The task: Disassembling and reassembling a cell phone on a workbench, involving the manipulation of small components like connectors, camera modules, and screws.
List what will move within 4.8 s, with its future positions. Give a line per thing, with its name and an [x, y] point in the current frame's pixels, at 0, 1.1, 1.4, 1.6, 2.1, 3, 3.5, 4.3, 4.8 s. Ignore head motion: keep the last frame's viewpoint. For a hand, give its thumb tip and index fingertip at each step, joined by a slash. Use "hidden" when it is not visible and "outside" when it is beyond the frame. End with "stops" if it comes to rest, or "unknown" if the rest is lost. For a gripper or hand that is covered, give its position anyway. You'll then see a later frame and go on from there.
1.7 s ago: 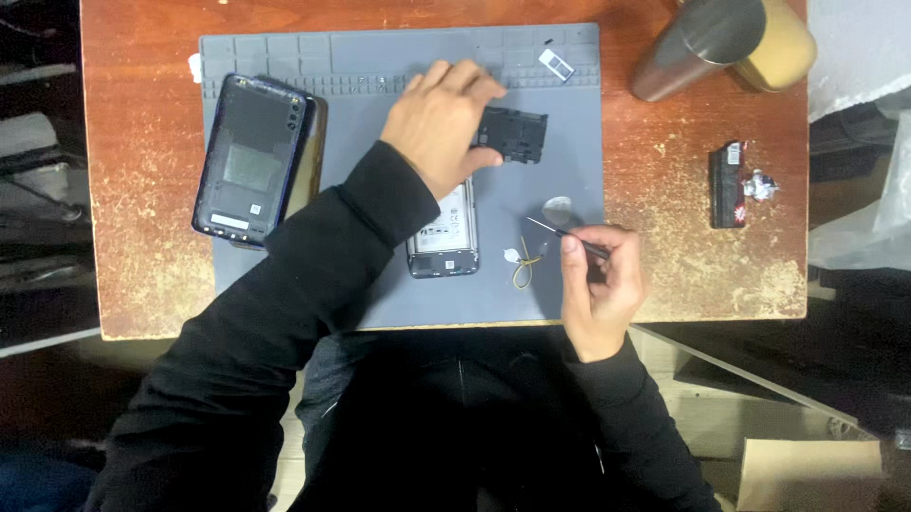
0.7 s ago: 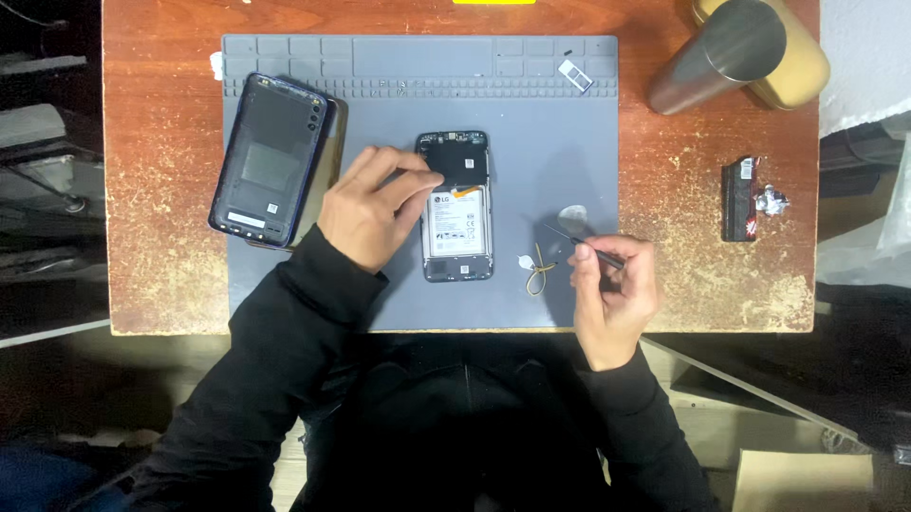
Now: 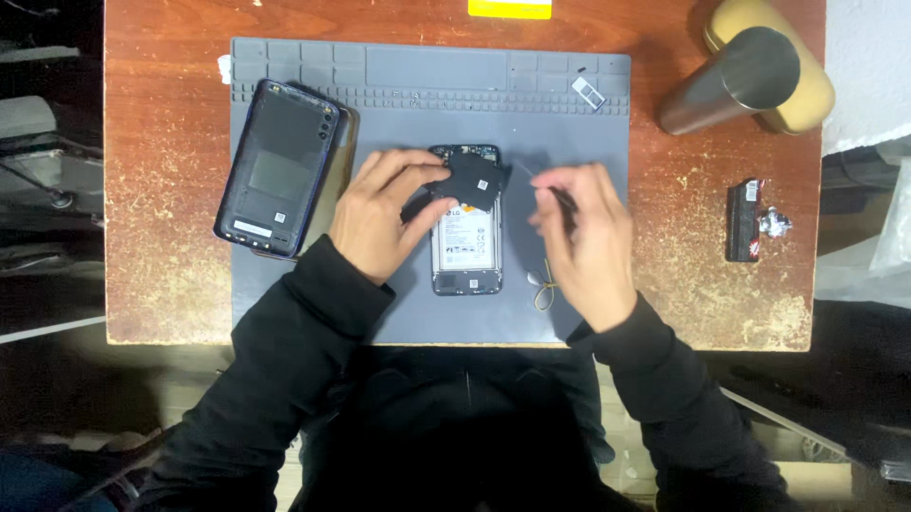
small black precision screwdriver: [555, 195] [517, 158] [505, 151] [502, 147] [503, 147] [497, 150] [505, 150] [551, 172] [557, 166]
left hand: [450, 199]/[445, 177] [441, 183]/[441, 151] [440, 174]/[446, 140] [438, 174]/[446, 147] [437, 173]/[443, 148] [450, 184]/[462, 171] [441, 176]/[452, 159] [383, 108]/[377, 106] [389, 105]/[382, 105]
right hand: [553, 189]/[541, 187] [496, 177]/[502, 147] [489, 181]/[497, 147] [493, 181]/[501, 148] [496, 183]/[502, 150] [491, 185]/[490, 148] [489, 183]/[500, 150] [544, 202]/[549, 178] [552, 196]/[558, 173]

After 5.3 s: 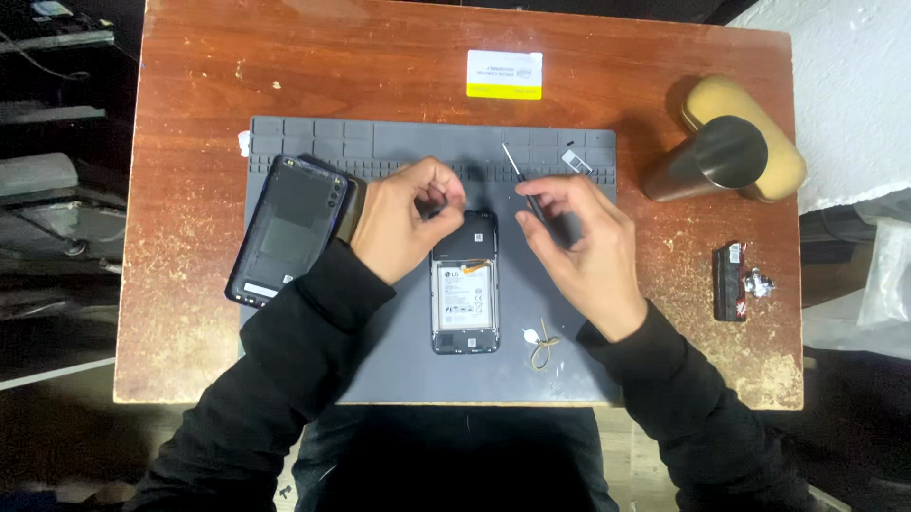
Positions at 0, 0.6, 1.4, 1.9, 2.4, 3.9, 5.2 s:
small black precision screwdriver: [527, 193] [509, 193] [507, 200] [508, 201] [509, 202] [512, 206] [503, 222]
left hand: [460, 208]/[456, 200] [453, 196]/[460, 193] [452, 200]/[454, 195] [449, 195]/[453, 193] [458, 202]/[460, 200] [452, 199]/[457, 204] [449, 228]/[444, 223]
right hand: [522, 211]/[523, 189] [505, 205]/[505, 193] [502, 206]/[501, 195] [502, 204]/[501, 196] [501, 205]/[498, 197] [501, 209]/[498, 198] [492, 220]/[489, 218]

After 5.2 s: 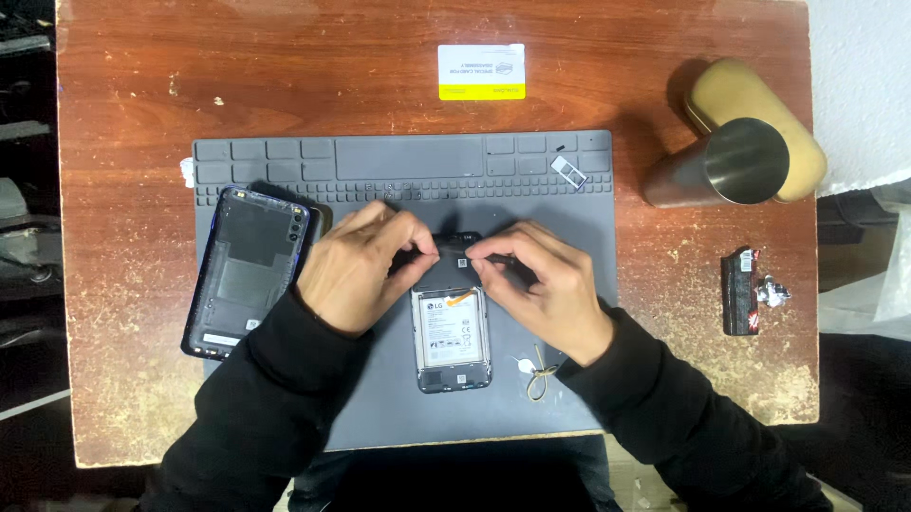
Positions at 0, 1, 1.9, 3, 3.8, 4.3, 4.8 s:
small black precision screwdriver: [487, 257] [489, 261] [486, 259] [489, 241] [466, 250] stops
left hand: [429, 257]/[421, 255] [432, 258]/[426, 253] [426, 258]/[426, 256] [426, 243]/[423, 234] stops
right hand: [475, 255]/[471, 255] [476, 259]/[470, 262] [477, 255]/[468, 261] [491, 239]/[480, 240] [461, 244]/[454, 250] stops

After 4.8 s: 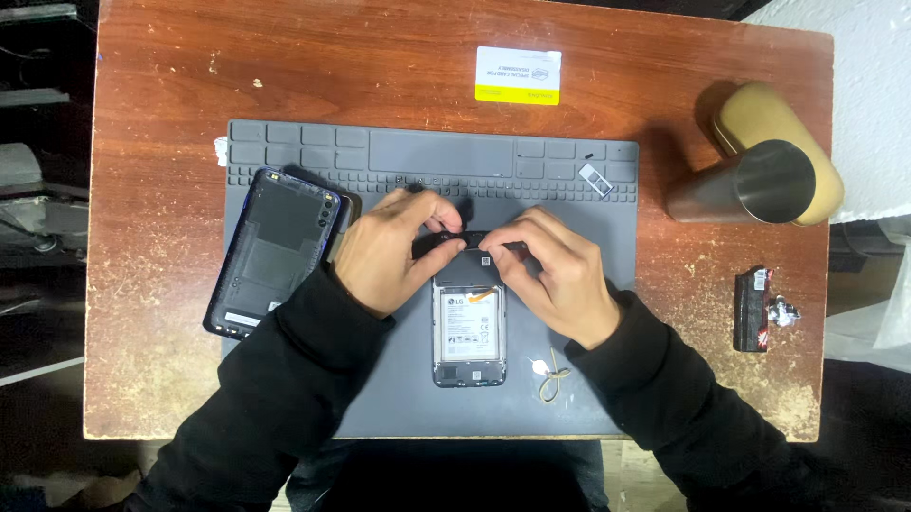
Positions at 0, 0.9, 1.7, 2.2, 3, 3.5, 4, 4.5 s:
small black precision screwdriver: [498, 245] hidden hidden hidden hidden hidden [516, 230] [512, 232]
left hand: [459, 243]/[456, 227] [470, 248]/[467, 238] [473, 250]/[469, 235] [490, 259]/[478, 227] [480, 263]/[472, 229] [479, 256]/[475, 222] [419, 192]/[426, 177] [420, 193]/[415, 187]
right hand: [493, 242]/[485, 247] [476, 246]/[468, 236] [465, 245]/[460, 237] [464, 251]/[458, 243] [460, 255]/[457, 250] [460, 253]/[452, 239] [498, 228]/[497, 226] [495, 231]/[494, 229]

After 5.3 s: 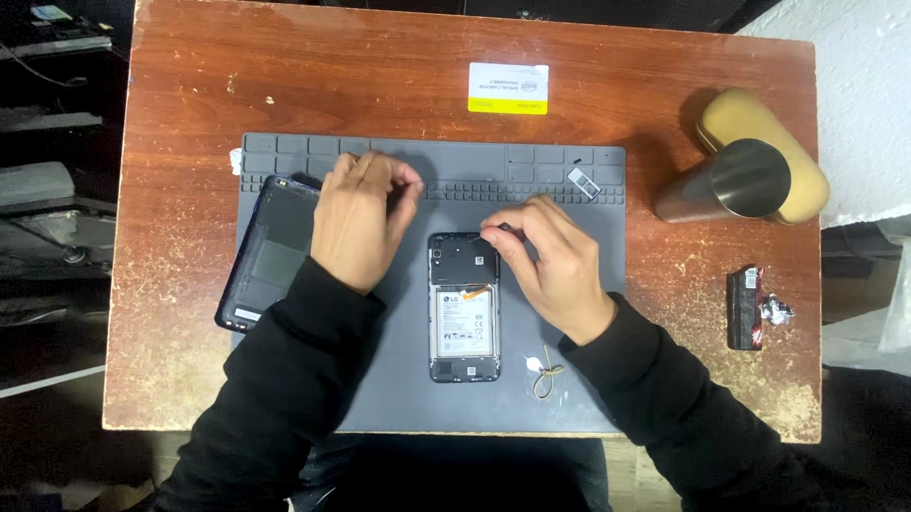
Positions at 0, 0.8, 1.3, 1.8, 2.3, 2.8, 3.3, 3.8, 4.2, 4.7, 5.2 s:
small black precision screwdriver: [504, 230] [511, 225] [520, 216] [517, 219] [507, 226] [508, 227] [508, 229] [508, 229] [510, 228] [504, 232] [489, 238]
left hand: [414, 188]/[411, 191] [447, 234]/[449, 228] [473, 235]/[469, 233] [456, 231]/[450, 232] [454, 231]/[448, 236] [456, 230]/[452, 233] [455, 232]/[451, 234] [457, 234]/[453, 236] [459, 234]/[453, 235] [454, 229]/[450, 233] [456, 226]/[454, 226]
right hand: [484, 228]/[484, 227] [491, 226]/[490, 224] [505, 214]/[504, 215] [501, 219]/[501, 219] [492, 227]/[491, 223] [493, 229]/[490, 222] [494, 229]/[491, 225] [493, 230]/[490, 226] [497, 227]/[494, 226] [489, 233]/[483, 229] [479, 235]/[479, 236]

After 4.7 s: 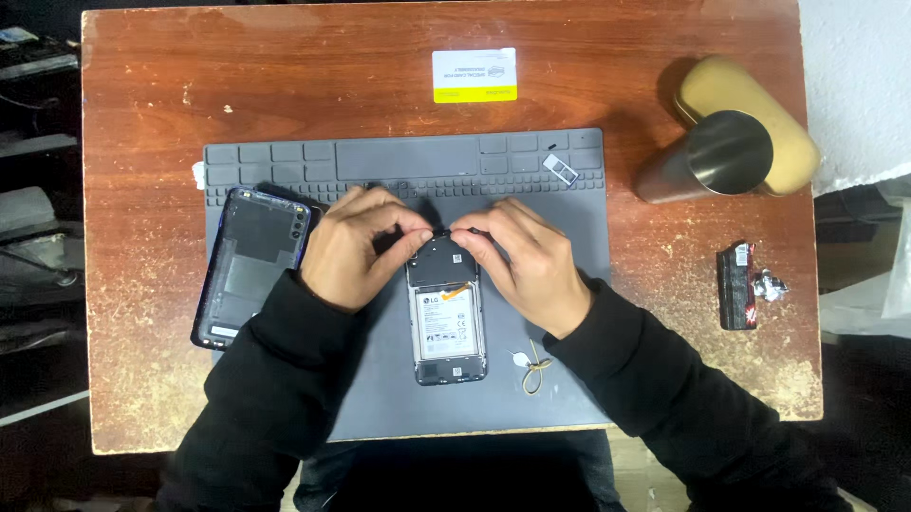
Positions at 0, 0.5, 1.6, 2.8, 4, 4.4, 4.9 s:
left hand: [426, 229]/[423, 233] [427, 227]/[425, 227] [447, 243]/[432, 232] [439, 243]/[429, 234] [383, 195]/[377, 193] [396, 206]/[387, 206] [421, 242]/[414, 236]
right hand: [456, 233]/[451, 229] [446, 236]/[446, 237] [427, 241]/[426, 233] [421, 244]/[419, 236] [449, 226]/[452, 226] stops

